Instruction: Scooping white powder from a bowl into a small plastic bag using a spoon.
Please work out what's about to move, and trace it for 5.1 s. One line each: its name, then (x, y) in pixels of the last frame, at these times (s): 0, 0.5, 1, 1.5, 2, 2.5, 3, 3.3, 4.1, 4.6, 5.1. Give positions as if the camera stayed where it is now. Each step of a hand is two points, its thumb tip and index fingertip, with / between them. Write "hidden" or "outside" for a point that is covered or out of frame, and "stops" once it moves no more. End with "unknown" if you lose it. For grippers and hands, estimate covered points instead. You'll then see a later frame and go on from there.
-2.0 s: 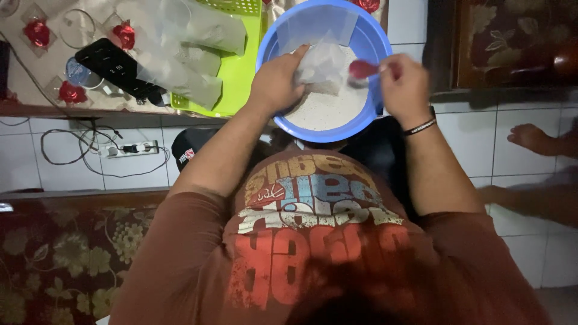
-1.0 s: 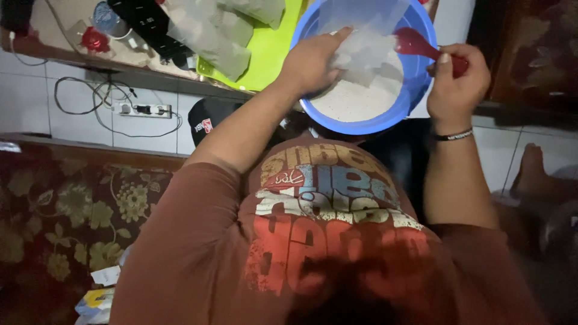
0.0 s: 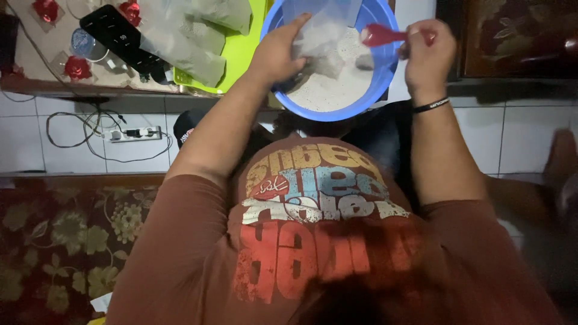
red plastic spoon: (396, 36) (359, 47) (338, 77) (340, 71) (338, 74) (344, 67) (367, 22) (363, 48) (395, 25) (348, 72) (362, 57)
right hand: (414, 30)/(410, 29) (371, 43)/(368, 40) (344, 70)/(342, 71) (348, 63)/(345, 67) (346, 65)/(343, 67) (357, 56)/(354, 56) (380, 25)/(379, 20) (377, 42)/(373, 39) (413, 21)/(410, 21) (359, 59)/(355, 60) (376, 46)/(374, 46)

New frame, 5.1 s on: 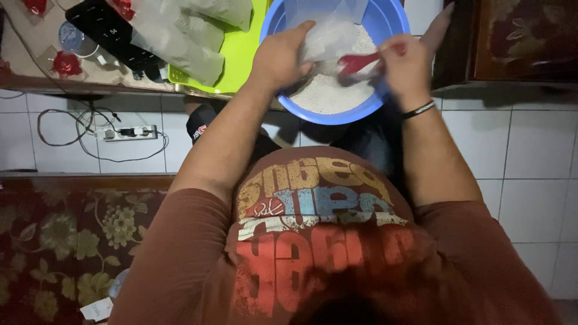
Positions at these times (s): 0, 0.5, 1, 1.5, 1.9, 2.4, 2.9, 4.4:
red plastic spoon: (368, 59) (405, 26) (346, 80) (405, 30) (374, 56) (347, 81) (400, 28) (342, 83)
right hand: (384, 47)/(382, 47) (424, 23)/(422, 23) (343, 79)/(343, 79) (423, 26)/(419, 26) (389, 50)/(384, 47) (359, 70)/(354, 69) (416, 31)/(412, 29) (350, 76)/(347, 77)

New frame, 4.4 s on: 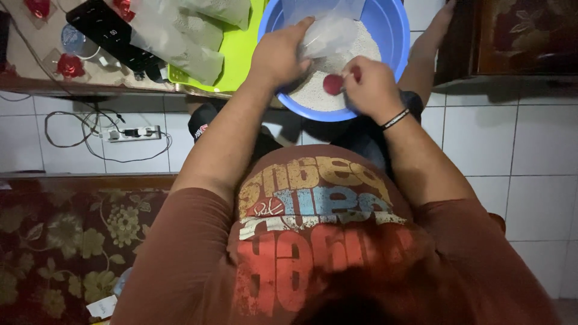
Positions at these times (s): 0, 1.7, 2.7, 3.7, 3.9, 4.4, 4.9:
red plastic spoon: (341, 80) (344, 26) (341, 30) (334, 82) (345, 78) (388, 24) (345, 79)
small translucent plastic bag: (327, 37) (310, 48) (310, 48) (324, 44) (325, 42) (328, 43) (326, 47)
left hand: (309, 61)/(311, 16) outside/(391, 324) (331, 141)/(344, 115) (306, 62)/(308, 26) (306, 63)/(307, 25) stops
right hand: (349, 73)/(346, 73) (355, 14)/(352, 16) (352, 17)/(348, 20) (342, 74)/(339, 73) (353, 69)/(349, 68) (410, 19)/(405, 18) (355, 71)/(352, 74)

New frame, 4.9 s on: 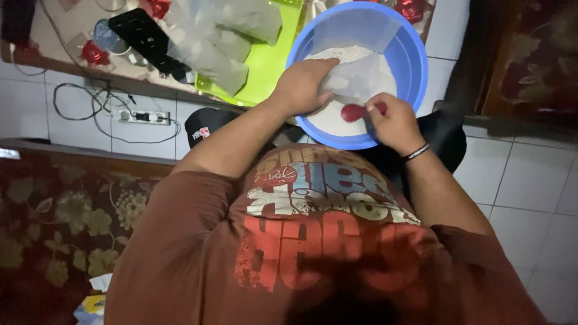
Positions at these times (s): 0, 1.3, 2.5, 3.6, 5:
red plastic spoon: (362, 111) (358, 115) (372, 111) (400, 93) (385, 107)
right hand: (373, 106)/(369, 108) (363, 111)/(361, 108) (380, 107)/(379, 104) (416, 90)/(413, 87) (397, 102)/(394, 100)

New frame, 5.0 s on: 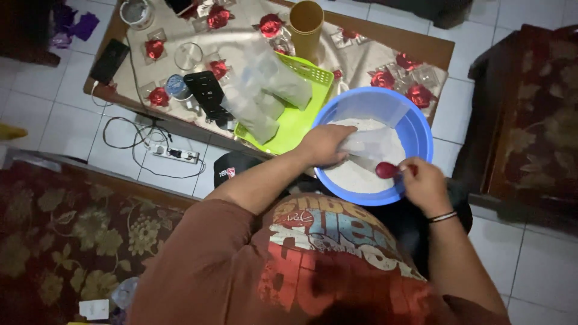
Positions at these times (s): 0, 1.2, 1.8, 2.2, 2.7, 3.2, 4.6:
red plastic spoon: (395, 170) (394, 168) (427, 155) (412, 159) (387, 176) (421, 149) (405, 162)
right hand: (405, 167)/(403, 165) (404, 166)/(402, 164) (438, 155)/(434, 152) (425, 159)/(423, 157) (397, 169)/(394, 167) (432, 152)/(431, 153) (418, 161)/(414, 160)

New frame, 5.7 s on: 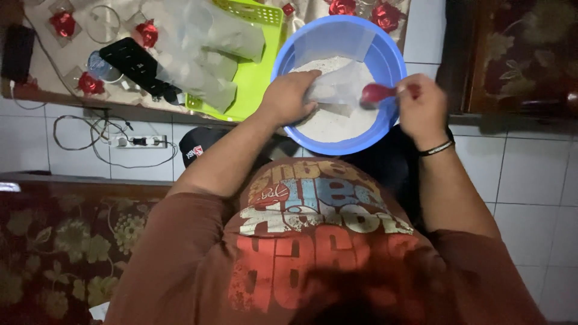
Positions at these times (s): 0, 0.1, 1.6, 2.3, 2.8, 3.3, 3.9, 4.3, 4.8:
red plastic spoon: (388, 92) (358, 117) (347, 123) (369, 104) (370, 105) (393, 84) (362, 107) (398, 81) (337, 118)
right hand: (402, 87)/(399, 86) (365, 110)/(364, 107) (355, 113)/(351, 113) (379, 96)/(377, 95) (380, 96)/(379, 96) (406, 83)/(401, 83) (373, 98)/(370, 99) (413, 82)/(408, 81) (344, 110)/(346, 117)

